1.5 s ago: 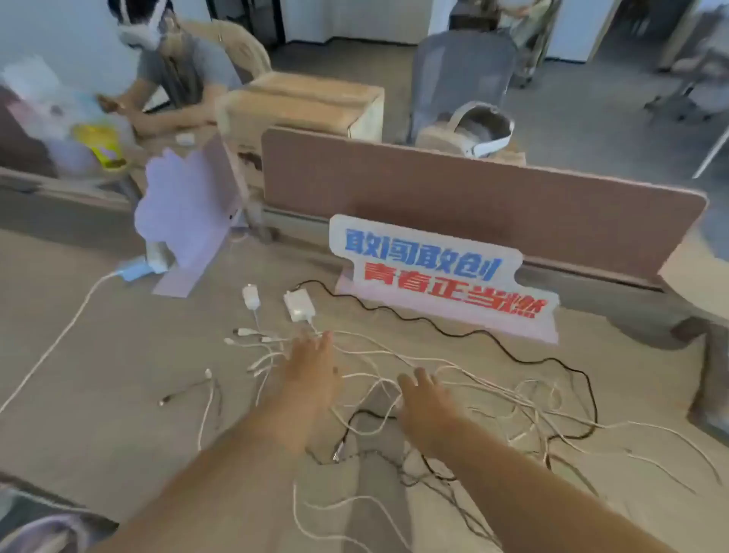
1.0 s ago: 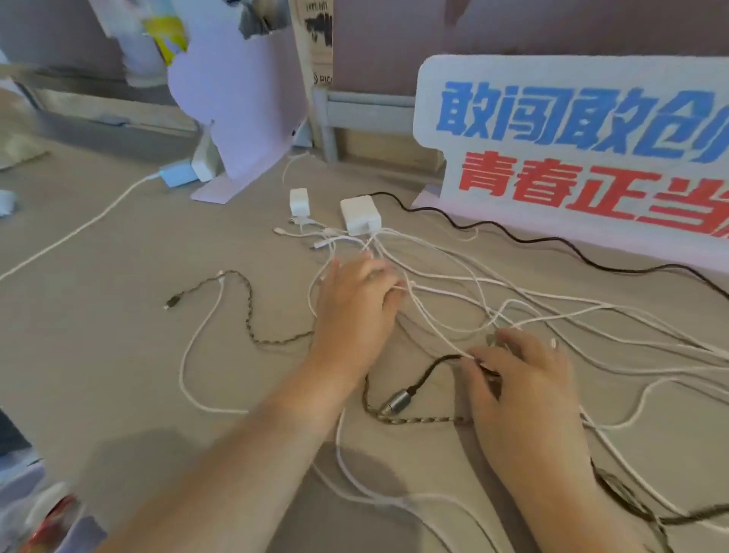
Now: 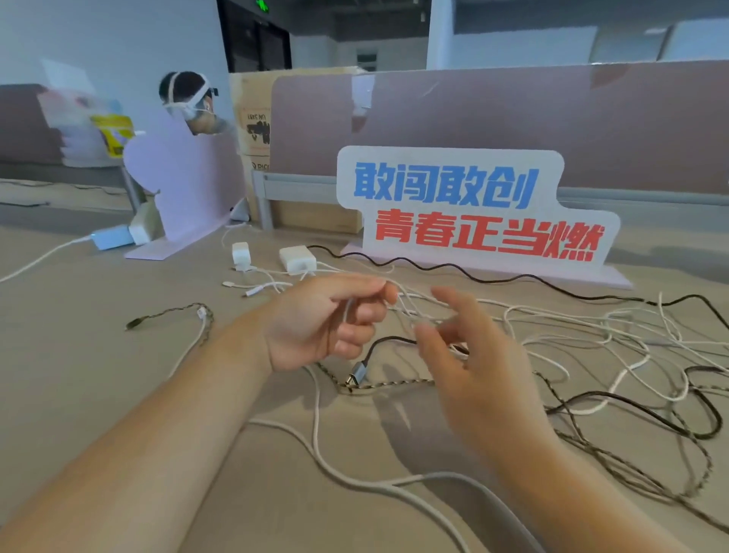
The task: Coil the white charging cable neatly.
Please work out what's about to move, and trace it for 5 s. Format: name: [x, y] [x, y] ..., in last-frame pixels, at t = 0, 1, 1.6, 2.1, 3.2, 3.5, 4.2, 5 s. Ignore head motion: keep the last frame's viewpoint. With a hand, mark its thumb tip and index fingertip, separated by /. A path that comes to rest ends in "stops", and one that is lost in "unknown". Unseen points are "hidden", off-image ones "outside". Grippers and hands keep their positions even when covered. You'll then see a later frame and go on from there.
white charging cable with small plug adapter: [387, 299] [403, 320] [378, 314] [385, 302] [492, 328] [458, 300] [381, 288] [406, 278]
left hand: [385, 287]/[392, 301] [384, 275]/[386, 335] [331, 254]/[340, 276] [350, 260]/[385, 266] [537, 329]/[526, 375] [468, 272]/[494, 317] [341, 225]/[381, 245] [376, 228]/[424, 241]
right hand: [412, 326]/[409, 291] [439, 326]/[434, 347] [425, 339]/[424, 369] [450, 343]/[444, 371] [498, 302]/[505, 302] [487, 297]/[478, 304] [478, 325]/[480, 343] [477, 319]/[481, 348]

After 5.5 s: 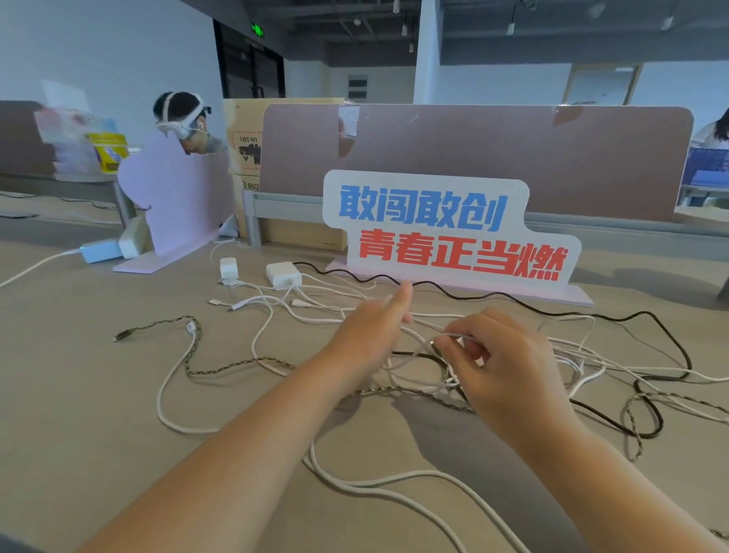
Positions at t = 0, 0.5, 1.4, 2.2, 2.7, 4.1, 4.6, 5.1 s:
white charging cable with small plug adapter: [408, 325] [431, 356] [348, 297] [411, 304] [348, 297] [428, 349] [354, 301] [315, 304]
left hand: [407, 276]/[419, 322] [472, 389]/[464, 392] [322, 236]/[354, 261] [421, 269]/[435, 319] [349, 250]/[376, 269] [450, 304]/[468, 347] [322, 256]/[350, 263] [283, 255]/[309, 267]
right hand: [440, 340]/[444, 343] [446, 328]/[475, 357] [448, 333]/[458, 341] [446, 325]/[459, 353] [464, 332]/[474, 365] [463, 303]/[457, 326] [417, 378]/[425, 398] [513, 295]/[516, 303]

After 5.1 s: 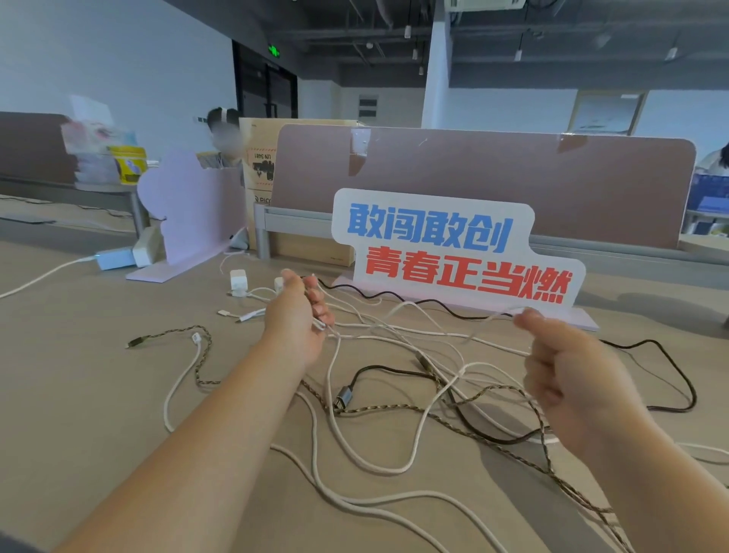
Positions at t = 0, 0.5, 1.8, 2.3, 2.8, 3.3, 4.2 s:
white charging cable with small plug adapter: [322, 319] [370, 327] [440, 377] [411, 348] [436, 393] [356, 302] [410, 349]
left hand: [293, 270]/[317, 282] [374, 284]/[392, 307] [462, 333]/[467, 371] [414, 301]/[439, 339] [478, 339]/[486, 390] [351, 263]/[373, 268] [443, 356]/[444, 353]
right hand: [517, 318]/[519, 326] [476, 388]/[446, 348] [463, 340]/[468, 343] [425, 383]/[419, 391] [458, 353]/[466, 362] [459, 374]/[460, 386] [439, 368]/[439, 368]

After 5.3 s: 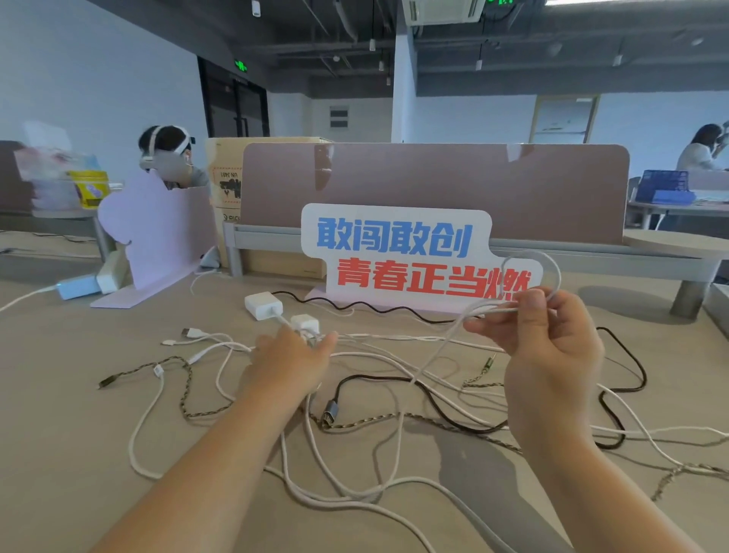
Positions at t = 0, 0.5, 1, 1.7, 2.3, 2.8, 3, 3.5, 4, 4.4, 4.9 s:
white charging cable with small plug adapter: [484, 308] [461, 318] [453, 292] [354, 280] [444, 363] [433, 377] [425, 372] [409, 363] [399, 362] [361, 346] [389, 381]
left hand: [331, 331]/[290, 334] [428, 339]/[429, 355] [434, 349]/[436, 359] [338, 145]/[336, 136] [421, 274]/[440, 301] [462, 359]/[466, 371] [440, 349]/[450, 388] [410, 335]/[431, 345] [404, 302]/[429, 316] [344, 286]/[352, 308] [407, 316]/[420, 361]
right hand: [532, 288]/[513, 300] [505, 286]/[483, 300] [517, 267]/[496, 270] [406, 384]/[393, 366] [441, 315]/[409, 344] [458, 312]/[453, 338] [458, 313]/[464, 342] [446, 336]/[444, 351] [413, 353]/[411, 362] [419, 352]/[434, 372] [426, 346]/[444, 341]

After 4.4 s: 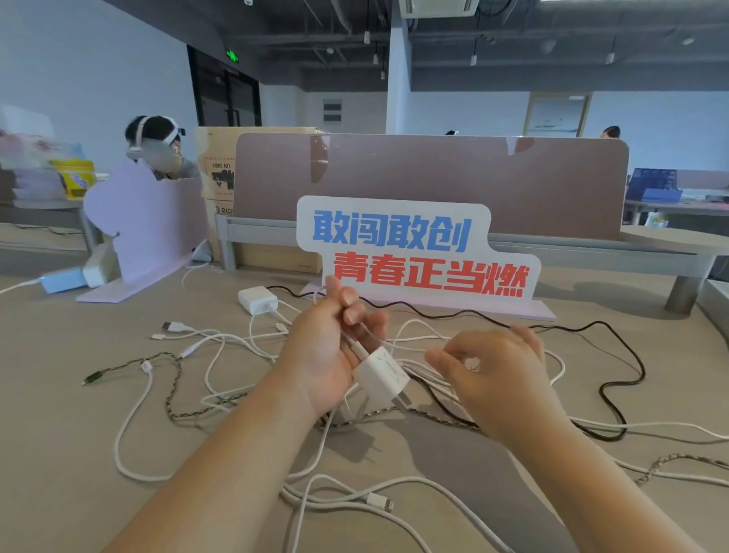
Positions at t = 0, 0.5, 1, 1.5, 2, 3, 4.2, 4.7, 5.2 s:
white charging cable with small plug adapter: [362, 342] [391, 378] [398, 370] [350, 333] [400, 382] [349, 319] [412, 367] [383, 342] [334, 325]
left hand: [344, 280]/[353, 302] [410, 311]/[423, 357] [414, 310]/[447, 350] [308, 262]/[342, 286] [413, 309]/[432, 360] [304, 263]/[349, 273] [421, 313]/[451, 375] [388, 287]/[422, 319] [292, 265]/[328, 284]
right hand: [422, 348]/[437, 369] [430, 342]/[448, 337] [452, 321]/[448, 332] [428, 341]/[458, 374] [420, 343]/[437, 351] [429, 334]/[451, 363] [459, 317]/[458, 313] [462, 312]/[460, 321] [431, 341]/[444, 379]

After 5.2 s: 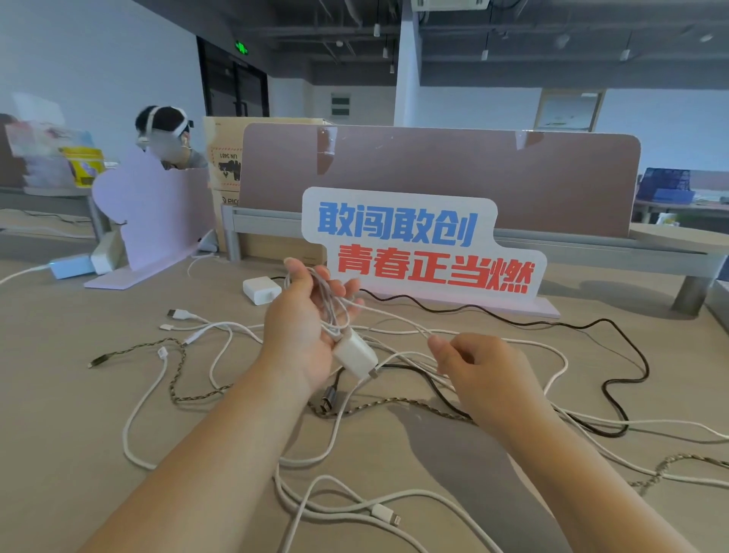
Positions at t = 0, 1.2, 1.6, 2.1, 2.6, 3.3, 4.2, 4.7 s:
white charging cable with small plug adapter: [336, 314] [414, 363] [363, 317] [347, 323] [396, 381] [366, 311] [349, 322] [410, 371]
left hand: [296, 253]/[331, 272] [447, 315]/[461, 362] [342, 253]/[387, 283] [318, 250]/[362, 272] [433, 301]/[461, 384] [348, 254]/[397, 282] [315, 248]/[364, 279] [427, 295]/[452, 369]
right hand: [433, 332]/[445, 371] [457, 315]/[442, 331] [422, 327]/[436, 367] [430, 330]/[435, 342] [427, 337]/[447, 346] [421, 355]/[433, 386] [384, 401]/[401, 406] [423, 334]/[434, 337]

